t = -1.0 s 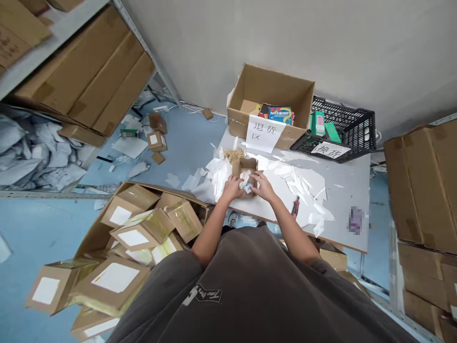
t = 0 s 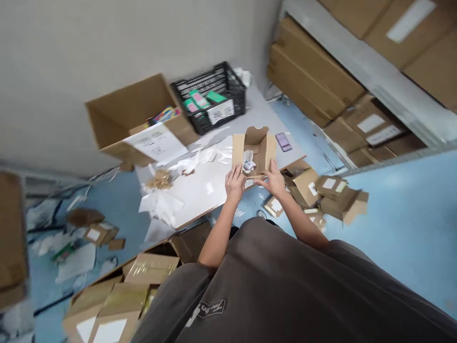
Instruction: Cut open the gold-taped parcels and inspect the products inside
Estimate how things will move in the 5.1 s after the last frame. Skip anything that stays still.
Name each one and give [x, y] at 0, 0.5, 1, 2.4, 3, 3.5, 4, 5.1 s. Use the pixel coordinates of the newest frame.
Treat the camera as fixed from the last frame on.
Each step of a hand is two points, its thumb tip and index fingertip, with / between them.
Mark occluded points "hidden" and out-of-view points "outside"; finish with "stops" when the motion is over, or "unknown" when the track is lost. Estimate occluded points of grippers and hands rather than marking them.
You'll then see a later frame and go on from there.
small open cardboard box: [254, 152] [386, 186] hidden hidden hidden hidden hidden hidden
gold-taped cardboard parcel: hidden hidden hidden [173, 304] [186, 304] [182, 240] [212, 186] [211, 178]
left hand: [246, 178]/[249, 178] [345, 195]/[359, 184] [280, 188]/[280, 177] [174, 339]/[159, 333] [187, 332]/[161, 313] [176, 262]/[155, 245] [211, 196]/[200, 179] [213, 191]/[207, 181]
right hand: [254, 182]/[259, 175] [369, 196]/[374, 194] [319, 169]/[319, 162] [186, 313]/[175, 301] [202, 311]/[182, 321] [199, 246]/[176, 245] [220, 190]/[208, 176] [219, 181]/[213, 174]

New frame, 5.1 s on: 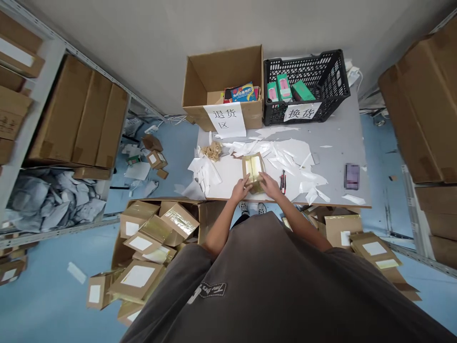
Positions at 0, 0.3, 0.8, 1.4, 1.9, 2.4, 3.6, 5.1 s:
gold-taped cardboard parcel: [253, 172] [252, 173] [252, 175] [248, 180] [247, 178] [248, 172] [256, 179] [258, 175]
red and black utility knife: [283, 182] [283, 182] [283, 182] [283, 182] [283, 182] [283, 182] [282, 181] [292, 199]
left hand: [251, 187]/[249, 174] [247, 171]/[239, 161] [250, 190]/[248, 174] [243, 187]/[242, 173] [240, 174]/[237, 164] [240, 186]/[242, 172] [256, 190]/[243, 170] [258, 184]/[244, 171]
right hand: [261, 182]/[258, 171] [258, 167]/[257, 157] [258, 190]/[256, 173] [254, 183]/[255, 169] [255, 175]/[257, 165] [252, 190]/[254, 172] [278, 177]/[278, 174] [290, 205]/[289, 202]

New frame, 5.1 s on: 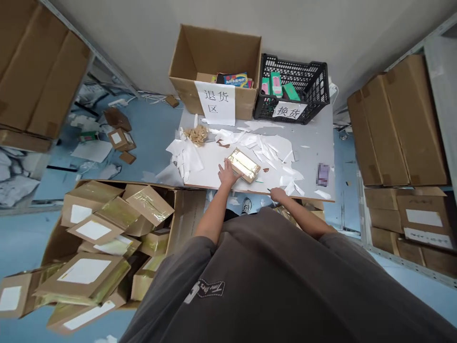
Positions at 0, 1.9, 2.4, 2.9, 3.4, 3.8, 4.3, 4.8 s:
gold-taped cardboard parcel: [243, 166] hidden [242, 170] [242, 172] [241, 172] [239, 171] [236, 173] [234, 173]
red and black utility knife: [273, 192] [270, 189] [270, 182] [271, 177] [263, 177] [248, 155] [260, 173] [262, 176]
right hand: [270, 197]/[270, 195] [258, 183]/[258, 187] [262, 180]/[263, 182] [266, 174]/[268, 173] [253, 177]/[260, 176] [240, 159]/[247, 156] [249, 176]/[256, 172] [251, 172]/[254, 173]

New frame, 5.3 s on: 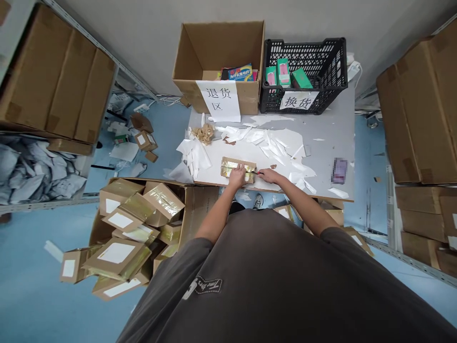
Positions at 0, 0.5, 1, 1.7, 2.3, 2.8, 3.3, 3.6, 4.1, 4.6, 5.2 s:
red and black utility knife: [262, 173] [261, 175] [260, 177] [266, 189] [261, 183] [266, 179] [263, 183] [261, 179] [258, 176] [258, 181] [256, 185]
left hand: [245, 183]/[246, 171] [244, 184]/[246, 175] [242, 184]/[245, 177] [245, 180]/[245, 168] [253, 168]/[254, 158] [248, 175]/[246, 173] [244, 183]/[246, 174] [243, 182]/[246, 174] [242, 185]/[247, 174] [241, 186]/[247, 177] [241, 186]/[246, 178]

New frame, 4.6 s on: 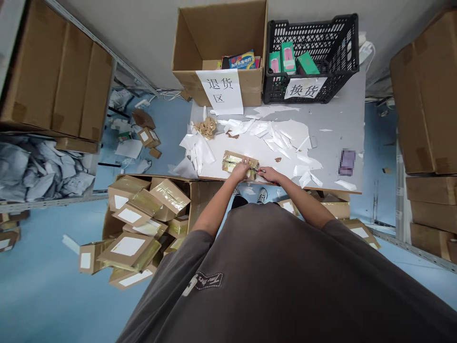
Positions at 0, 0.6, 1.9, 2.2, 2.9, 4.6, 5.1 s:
gold-taped cardboard parcel: [240, 166] [240, 167] [240, 167] [240, 168] [245, 166] [248, 154] [244, 157]
red and black utility knife: [263, 173] [260, 178] [301, 158] [282, 167] [267, 166] [265, 167] hidden
left hand: [246, 179]/[251, 170] [245, 179]/[250, 171] [250, 166]/[249, 160] [250, 165]/[249, 159] [245, 172]/[233, 160] [248, 163]/[238, 146] [249, 166]/[240, 147]
right hand: [257, 173]/[259, 175] [257, 176]/[257, 178] [280, 167]/[281, 173] [281, 166]/[282, 165] [255, 159]/[260, 158] [256, 159]/[255, 157] [235, 149]/[239, 145]

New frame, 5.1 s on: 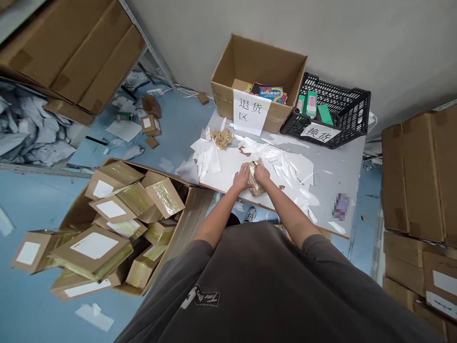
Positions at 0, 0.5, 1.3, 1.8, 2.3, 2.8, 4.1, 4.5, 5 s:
red and black utility knife: hidden hidden [275, 193] [273, 185] [269, 192] [278, 209] [273, 192] [309, 192] [271, 178]
left hand: [255, 187]/[251, 166] [257, 184]/[251, 166] [255, 189]/[251, 176] [253, 192]/[258, 185] [251, 193]/[257, 185] [254, 192]/[261, 180] [259, 183]/[259, 173] [257, 185]/[258, 176] [252, 183]/[250, 176]
right hand: [247, 167]/[251, 164] [250, 183]/[255, 180] [267, 186]/[273, 187] [265, 180]/[271, 180] [266, 191]/[266, 196] [268, 197]/[269, 204] [264, 193]/[269, 189] [303, 190]/[305, 191] [262, 178]/[269, 178]

